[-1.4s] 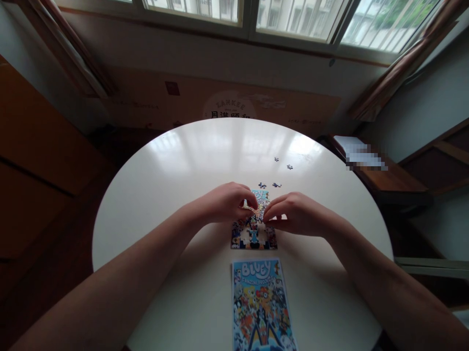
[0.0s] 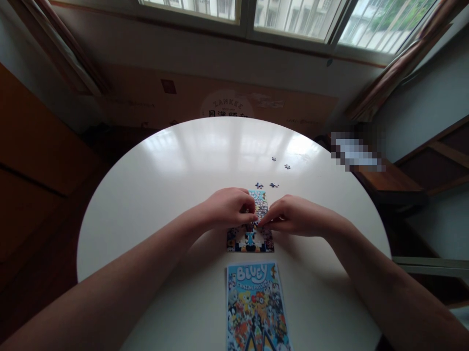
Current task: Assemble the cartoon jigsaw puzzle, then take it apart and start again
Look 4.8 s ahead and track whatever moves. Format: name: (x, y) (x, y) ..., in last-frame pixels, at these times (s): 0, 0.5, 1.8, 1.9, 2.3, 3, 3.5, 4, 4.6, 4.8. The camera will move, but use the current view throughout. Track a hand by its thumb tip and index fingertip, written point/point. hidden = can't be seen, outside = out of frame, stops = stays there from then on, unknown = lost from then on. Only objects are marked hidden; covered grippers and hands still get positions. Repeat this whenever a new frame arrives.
left hand: (255, 220)/(251, 219) (257, 214)/(251, 215) (238, 199)/(238, 195) (237, 198)/(236, 194) (236, 194)/(235, 192) (232, 190)/(232, 191) (213, 158)/(216, 176) stops
right hand: (268, 229)/(258, 231) (275, 224)/(266, 224) (277, 241)/(285, 229) (279, 248)/(287, 236) (282, 248)/(292, 237) (280, 248)/(294, 235) (323, 150)/(308, 166) (290, 161)/(290, 162) (282, 164)/(286, 161) (285, 167)/(288, 166)

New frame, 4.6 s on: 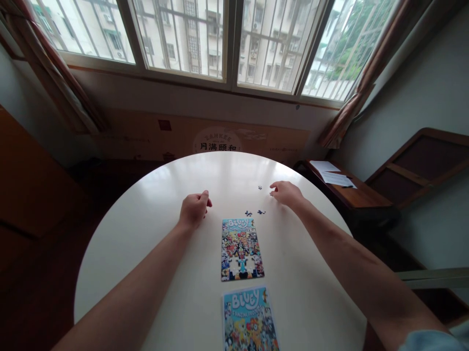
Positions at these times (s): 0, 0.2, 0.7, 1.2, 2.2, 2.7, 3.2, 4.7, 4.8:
small cartoon jigsaw piece: (272, 194) (272, 193) (272, 195) (256, 233) (254, 237) (254, 244) (255, 245) (235, 263) (235, 262)
left hand: (207, 192)/(210, 206) (207, 192)/(211, 206) (208, 192)/(212, 206) (237, 221)/(235, 229) (249, 243)/(245, 246) (251, 244)/(247, 246) (254, 247)/(248, 248) (226, 252)/(228, 250) (225, 253)/(228, 250)
right hand: (269, 192)/(272, 188) (272, 195)/(275, 193) (274, 199)/(275, 196) (258, 234)/(256, 230) (258, 240)/(259, 236) (261, 253)/(258, 248) (261, 252)/(260, 251) (243, 267)/(239, 268) (243, 267)/(239, 268)

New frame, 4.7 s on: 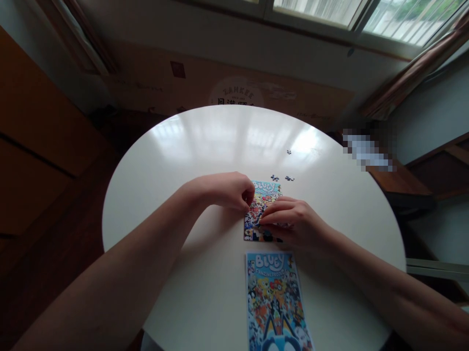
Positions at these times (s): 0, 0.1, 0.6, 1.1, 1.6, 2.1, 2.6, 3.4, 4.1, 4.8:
left hand: (246, 211)/(248, 209) (246, 212)/(248, 209) (252, 211)/(247, 210) (256, 217)/(245, 210) (256, 216)/(245, 210) (258, 217)/(246, 210) (259, 215)/(245, 209) (264, 221)/(250, 212) (261, 222)/(250, 213) (258, 221)/(250, 212)
right hand: (266, 229)/(260, 229) (265, 228)/(260, 228) (266, 228)/(260, 228) (279, 214)/(272, 214) (273, 227)/(263, 225) (279, 216)/(269, 216) (283, 212)/(275, 213) (285, 218)/(276, 220) (275, 229)/(271, 230) (289, 181)/(281, 182)

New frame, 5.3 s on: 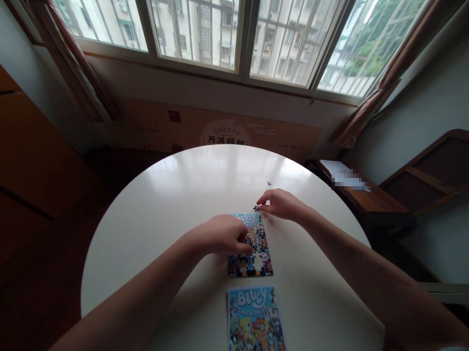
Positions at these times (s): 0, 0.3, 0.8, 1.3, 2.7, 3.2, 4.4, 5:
small cartoon jigsaw piece: (256, 208) (257, 208) (258, 206) (253, 243) (255, 253) (254, 254) hidden hidden
small dark blue jigsaw piece: (271, 209) (271, 209) (271, 209) (271, 209) (271, 209) (271, 209) (273, 210) (278, 222)
left hand: (250, 253)/(236, 248) (251, 255)/(238, 248) (250, 252)/(238, 249) (249, 251)/(239, 250) (250, 252)/(239, 250) (250, 254)/(238, 250) (242, 214)/(231, 218) (242, 213)/(233, 219)
right hand: (261, 207)/(257, 207) (260, 210)/(255, 208) (263, 208)/(261, 207) (266, 251)/(254, 245) (264, 257)/(258, 263) (261, 258)/(259, 260) (276, 212)/(272, 210) (280, 224)/(280, 224)

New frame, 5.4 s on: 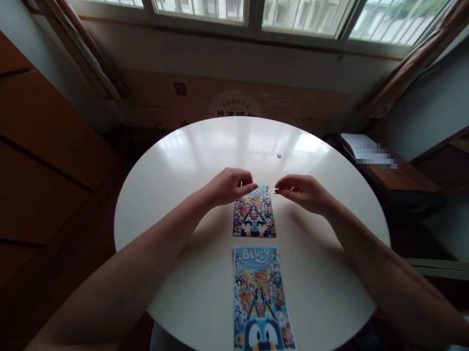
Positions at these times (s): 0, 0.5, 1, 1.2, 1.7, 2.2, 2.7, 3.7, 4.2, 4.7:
small dark blue jigsaw piece: (277, 191) (265, 199) (263, 205) (269, 200) (268, 201) (269, 206) (269, 215) (264, 225) stops
left hand: (256, 188)/(248, 193) (263, 199)/(262, 200) (262, 209)/(261, 212) (262, 206)/(258, 209) (264, 205)/(259, 207) (263, 211)/(259, 212) (260, 218)/(258, 220) (251, 218)/(255, 220) (257, 222)/(256, 219) (255, 222)/(255, 219)
right hand: (279, 193)/(275, 192) (267, 208)/(263, 191) (266, 209)/(268, 200) (271, 203)/(272, 201) (274, 206)/(275, 203) (274, 209)/(272, 208) (276, 219)/(268, 217) (273, 230)/(266, 232) stops

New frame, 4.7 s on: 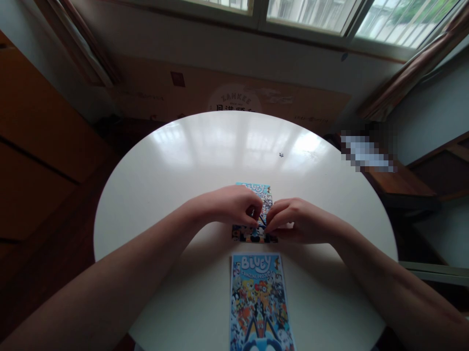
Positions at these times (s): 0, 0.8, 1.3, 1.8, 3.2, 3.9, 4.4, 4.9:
small dark blue jigsaw piece: (265, 231) (269, 229) (281, 212) (284, 201) (286, 202) (286, 202) hidden hidden
left hand: (256, 226)/(255, 223) (249, 224)/(255, 222) (244, 204)/(246, 204) (246, 211)/(243, 207) (239, 177)/(225, 179) (251, 200)/(235, 195) (249, 222)/(243, 214) (246, 218)/(246, 217)
right hand: (276, 235)/(267, 238) (277, 232)/(271, 233) (288, 215)/(281, 216) (293, 205)/(287, 205) unknown

